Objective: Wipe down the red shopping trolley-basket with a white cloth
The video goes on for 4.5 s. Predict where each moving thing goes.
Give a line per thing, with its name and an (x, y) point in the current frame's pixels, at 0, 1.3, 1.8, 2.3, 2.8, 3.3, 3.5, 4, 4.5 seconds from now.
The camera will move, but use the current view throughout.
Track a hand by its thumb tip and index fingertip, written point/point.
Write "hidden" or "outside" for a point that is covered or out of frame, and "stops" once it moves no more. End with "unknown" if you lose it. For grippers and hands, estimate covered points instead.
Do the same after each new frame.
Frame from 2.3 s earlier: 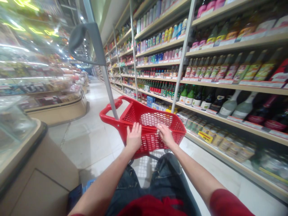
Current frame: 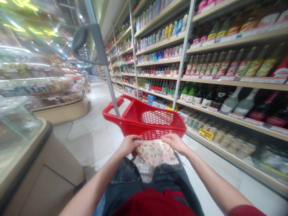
white patterned cloth: (156, 152) (145, 138) (146, 138) (150, 138) (160, 134) (169, 130) (172, 129) (171, 128) (182, 131)
left hand: (141, 145)/(142, 139) (145, 135)/(147, 135) (150, 138)/(149, 137) (154, 133)/(154, 132) (137, 128)/(138, 120) (139, 130)/(139, 121) (139, 131)/(139, 121) (141, 132)/(141, 122) (142, 131)/(141, 121)
right hand: (161, 141)/(159, 140) (150, 146)/(144, 138) (148, 147)/(143, 141) (155, 140)/(149, 136) (175, 130)/(171, 125) (180, 130)/(177, 124) (173, 130)/(170, 124) (173, 130)/(170, 123) (184, 133)/(180, 126)

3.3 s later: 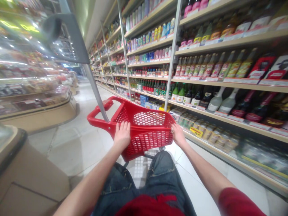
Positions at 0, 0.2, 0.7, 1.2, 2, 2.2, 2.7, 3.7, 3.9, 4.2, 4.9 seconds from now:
white patterned cloth: (160, 132) (163, 130) (163, 129) (173, 132) (161, 139) (159, 140) (149, 144) (153, 132) (150, 138) (147, 128) (135, 136)
left hand: (129, 134)/(129, 124) (130, 134)/(129, 124) (131, 135)/(131, 124) (132, 135)/(132, 124) (143, 147)/(145, 137) (143, 148)/(145, 137) unknown
right hand: (172, 131)/(168, 124) (164, 131)/(161, 126) (165, 131)/(161, 124) (175, 134)/(171, 127) (163, 143)/(157, 137) (162, 142)/(156, 137) (153, 147)/(150, 138) (154, 136)/(149, 132) (150, 144)/(144, 141) (147, 136)/(141, 131) (136, 143)/(130, 140)

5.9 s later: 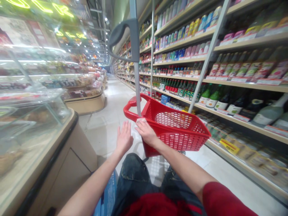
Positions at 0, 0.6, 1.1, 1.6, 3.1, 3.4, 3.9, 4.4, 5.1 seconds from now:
red shopping trolley: (165, 127) (165, 127) (166, 128) (166, 129) (166, 124) (164, 123) (161, 123) (157, 123) (152, 123)
white patterned cloth: (140, 122) (158, 121) (143, 109) (140, 110) (153, 119) (162, 124) (150, 120) (164, 115) (159, 116)
left hand: (130, 136)/(130, 123) (136, 118)/(136, 114) (139, 121)/(139, 117) (138, 122)/(138, 114) (143, 123)/(142, 114) (146, 125)/(144, 116) (147, 124)/(146, 116) (155, 126)/(149, 113) (153, 127)/(153, 114)
right hand: (138, 131)/(134, 128) (157, 125)/(153, 120) (145, 113)/(137, 107) (144, 117)/(139, 115) (156, 128)/(150, 121) (162, 132)/(157, 123) (153, 126)/(145, 116) (167, 121)/(162, 111) (162, 123)/(156, 113)

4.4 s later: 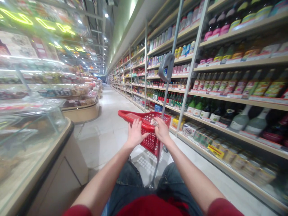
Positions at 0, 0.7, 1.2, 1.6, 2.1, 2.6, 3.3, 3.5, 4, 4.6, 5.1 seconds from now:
red shopping trolley: (149, 130) (145, 130) (144, 130) (143, 130) (142, 130) (142, 132) (142, 132) (143, 131) (144, 132) stops
white patterned cloth: (154, 122) (150, 123) (150, 121) (157, 121) (148, 120) (148, 122) (119, 121) (126, 121) (128, 121) (138, 122) (139, 121)
left hand: (147, 132)/(142, 121) (145, 133)/(146, 122) (141, 132)/(141, 121) (141, 133)/(140, 122) (140, 133)/(141, 120) (146, 127)/(151, 120) (121, 126)/(124, 119) (125, 126)/(129, 119) (129, 125)/(132, 118) (139, 127)/(143, 120) (139, 126)/(143, 119)
right hand: (157, 127)/(152, 119) (153, 130)/(148, 121) (152, 126)/(148, 118) (158, 125)/(155, 118) (152, 126)/(147, 118) (152, 126)/(152, 115) (153, 129)/(151, 123) (153, 130)/(152, 123) (156, 131)/(154, 123) (156, 131)/(153, 122) (159, 131)/(160, 119)

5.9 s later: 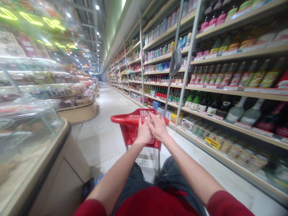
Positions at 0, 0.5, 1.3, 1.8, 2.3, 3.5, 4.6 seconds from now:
red shopping trolley: (142, 128) (142, 127) (143, 127) (145, 128) (148, 128) (153, 127) (151, 128)
white patterned cloth: (149, 119) (165, 120) (150, 121) (151, 120) (145, 119) (141, 121) (167, 118)
left hand: (152, 127)/(152, 117) (146, 128)/(145, 118) (141, 125)/(140, 118) (139, 125)/(137, 118) (138, 126)/(137, 119) (133, 127)/(136, 119) (141, 126)/(142, 120)
right hand: (150, 124)/(149, 115) (165, 121)/(162, 115) (154, 125)/(150, 119) (154, 124)/(151, 117) (149, 123)/(146, 117) (145, 125)/(140, 119) (169, 122)/(165, 115)

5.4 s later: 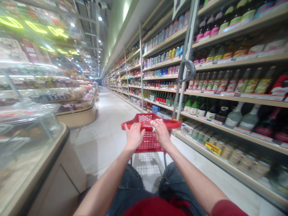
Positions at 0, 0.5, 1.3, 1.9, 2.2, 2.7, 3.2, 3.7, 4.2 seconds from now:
white patterned cloth: (153, 125) (155, 125) (154, 125) (162, 124) (165, 124) (163, 127) (165, 125) (160, 127) (159, 128)
left hand: (143, 129)/(141, 124) (145, 130)/(143, 128) (150, 129)/(146, 128) (158, 137)/(156, 127) (155, 135)/(153, 125) (159, 136)/(156, 128) (163, 134)/(157, 126) (158, 136)/(153, 127) (153, 138)/(153, 127)
right hand: (159, 130)/(153, 123) (160, 129)/(155, 122) (158, 130)/(153, 124) (164, 129)/(161, 121) (166, 128)/(163, 120) (164, 130)/(161, 122) (169, 129)/(164, 122) (163, 130)/(158, 126) (163, 131)/(158, 127)

